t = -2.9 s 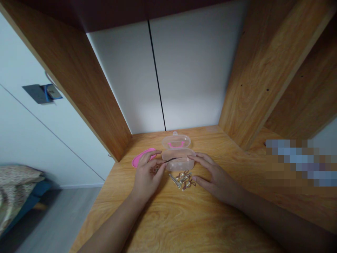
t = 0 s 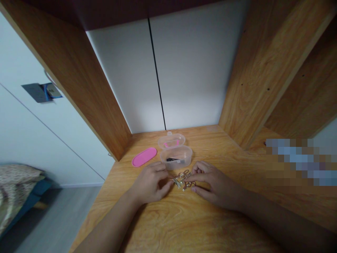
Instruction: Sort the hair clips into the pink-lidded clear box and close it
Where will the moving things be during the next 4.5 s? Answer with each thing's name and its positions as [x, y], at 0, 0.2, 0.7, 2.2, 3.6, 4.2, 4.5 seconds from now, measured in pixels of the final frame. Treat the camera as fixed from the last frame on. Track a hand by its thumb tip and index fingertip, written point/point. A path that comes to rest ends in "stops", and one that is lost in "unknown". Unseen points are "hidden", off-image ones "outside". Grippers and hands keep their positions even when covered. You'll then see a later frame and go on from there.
straight gold hair clip: [175, 181] [175, 180] [177, 191] [176, 177] [179, 178] [179, 176] [180, 179]
straight gold hair clip: [182, 185] [184, 184] [190, 191] [199, 182] [196, 182] [195, 183] [193, 182]
gold bunny-shaped hair clip: [189, 183] [190, 185] [197, 188] [202, 191] stops
left hand: [172, 183]/[175, 182] [172, 186]/[178, 182] [180, 196]/[177, 194] [179, 185]/[178, 181] [182, 192]/[179, 190] [182, 189]/[182, 193] [182, 193]/[183, 193]
right hand: [194, 189]/[184, 181] [194, 188]/[185, 183] [194, 193]/[189, 190] [196, 186]/[192, 180] [195, 198]/[186, 167] [195, 200]/[186, 168] [195, 198]/[185, 165]

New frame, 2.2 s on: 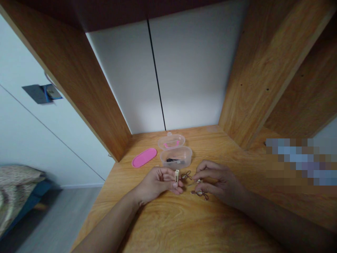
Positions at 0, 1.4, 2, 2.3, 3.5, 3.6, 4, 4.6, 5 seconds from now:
straight gold hair clip: [199, 183] [196, 183] [195, 183] stops
left hand: [179, 186]/[178, 182] [182, 193]/[180, 190] [182, 190]/[182, 193] [182, 193]/[183, 193] [182, 197]/[183, 193] [182, 201]/[180, 196] [182, 194]/[181, 190] [182, 189]/[181, 184] [182, 191]/[182, 182]
right hand: [196, 187]/[192, 180] [195, 198]/[186, 168] [195, 200]/[186, 169] [195, 198]/[185, 165] [195, 199]/[187, 173] [195, 198]/[187, 172] [195, 197]/[188, 173] [196, 202]/[190, 173] [196, 200]/[189, 173]

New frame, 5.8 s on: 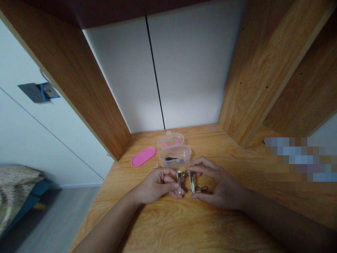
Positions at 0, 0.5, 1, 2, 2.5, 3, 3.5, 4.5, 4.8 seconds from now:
straight gold hair clip: [180, 181] [180, 181] [178, 182] [178, 181] [180, 181] [179, 181] [184, 181] [188, 186] [188, 188]
left hand: [181, 187]/[181, 183] [181, 190]/[180, 184] [180, 193]/[176, 186] [181, 192]/[177, 185] [182, 194]/[183, 185] [184, 191]/[180, 188] [191, 197]/[184, 189] [188, 191]/[187, 193] [187, 190]/[190, 190]
right hand: [195, 195]/[186, 171] [195, 195]/[186, 172] [195, 192]/[185, 170] [195, 188]/[185, 169] [195, 188]/[186, 167] [194, 194]/[186, 170] [191, 195]/[184, 172] [191, 193]/[183, 180] [192, 192]/[185, 188]

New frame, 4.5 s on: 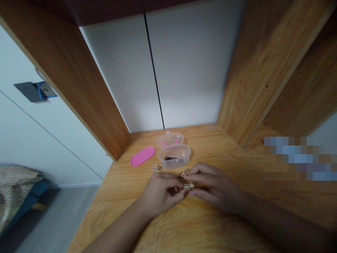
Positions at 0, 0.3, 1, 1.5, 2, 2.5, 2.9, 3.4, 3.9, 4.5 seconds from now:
clear plastic box with hinged lid and pink handle: [174, 152] [174, 152] [174, 152] [174, 152] [174, 152] [174, 152] [172, 151] [173, 153] [172, 152] [168, 145]
black hair clips: [170, 159] [170, 159] [170, 159] [170, 159] [170, 159] [170, 159] [171, 158] [172, 158] [172, 157] [169, 151]
straight gold hair clip: [187, 186] [188, 188] [169, 155] [164, 152] [162, 151] [160, 151] [166, 156] [168, 154] [171, 155] [167, 152]
straight gold hair clip: [190, 186] [190, 188] [172, 155] [167, 153] [163, 151] [162, 151] [169, 156] [171, 154] [173, 156] [170, 153]
left hand: [187, 191]/[187, 193] [187, 190]/[189, 190] [165, 163]/[166, 162] [162, 158]/[162, 156] [159, 156]/[162, 151] [155, 154]/[156, 153] [162, 157]/[164, 158] [160, 156]/[162, 155] [167, 164]/[169, 155] [161, 159]/[164, 157]
right hand: [190, 193]/[182, 179] [191, 192]/[184, 188] [194, 177]/[188, 161] [193, 176]/[186, 163] [194, 176]/[186, 163] [194, 173]/[186, 160] [192, 176]/[188, 151] [193, 176]/[185, 155] [193, 177]/[185, 155] [193, 176]/[186, 152]

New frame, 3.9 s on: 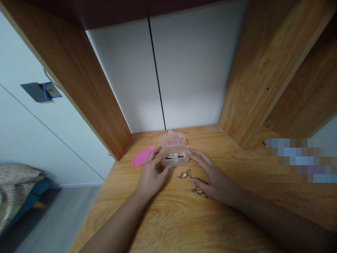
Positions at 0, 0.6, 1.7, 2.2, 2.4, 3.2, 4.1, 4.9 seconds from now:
clear plastic box with hinged lid and pink handle: [174, 153] [170, 145] [173, 151] stops
gold bunny-shaped hair clip: [185, 174] [185, 174] [185, 174] [185, 174] [186, 176] [180, 168] [181, 172] [182, 173]
gold bunny-shaped hair clip: [200, 192] [200, 192] [200, 192] [200, 190] [198, 183] hidden [190, 170] [193, 170]
left hand: [169, 165]/[171, 155] [163, 159]/[166, 157] [163, 164]/[164, 151] [183, 179]/[182, 180] [182, 179]/[182, 179] [184, 176]/[181, 173] [187, 184]/[180, 180] [188, 186]/[182, 181]
right hand: [195, 177]/[187, 156] [195, 177]/[188, 153] [195, 176]/[193, 178] [195, 197]/[195, 195] [194, 188]/[194, 187] [196, 176]/[190, 177] [192, 181]/[190, 177] [191, 181]/[191, 178]

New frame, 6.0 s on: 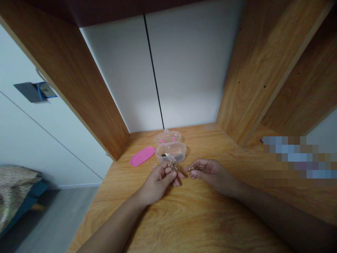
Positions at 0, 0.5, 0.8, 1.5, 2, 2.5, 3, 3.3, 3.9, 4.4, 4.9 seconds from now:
gold bunny-shaped hair clip: [173, 167] [178, 172] [179, 174] [179, 178] [180, 178] [181, 178] [183, 181] [183, 181] [182, 175] [180, 169] [181, 174]
gold bunny-shaped hair clip: [192, 169] [191, 171] [191, 174] [192, 175] [191, 176] [190, 178] [187, 180] [186, 180] [185, 173] [184, 169] [184, 172]
left hand: [180, 172]/[179, 175] [184, 182]/[180, 181] [184, 185]/[180, 185] [183, 180]/[180, 189] [183, 180]/[180, 189] [184, 183]/[183, 187] [186, 184]/[184, 184] [185, 185]/[187, 184] [184, 186]/[183, 172] [176, 174]/[177, 168] [182, 182]/[181, 172]
right hand: [191, 173]/[191, 173] [190, 180]/[193, 178] [190, 180]/[193, 180] [191, 174]/[191, 182] [190, 175]/[194, 184] [190, 176]/[191, 173] [189, 176]/[191, 175] [189, 175]/[191, 174] [191, 170]/[191, 169] [189, 179]/[189, 172] [191, 176]/[193, 175]

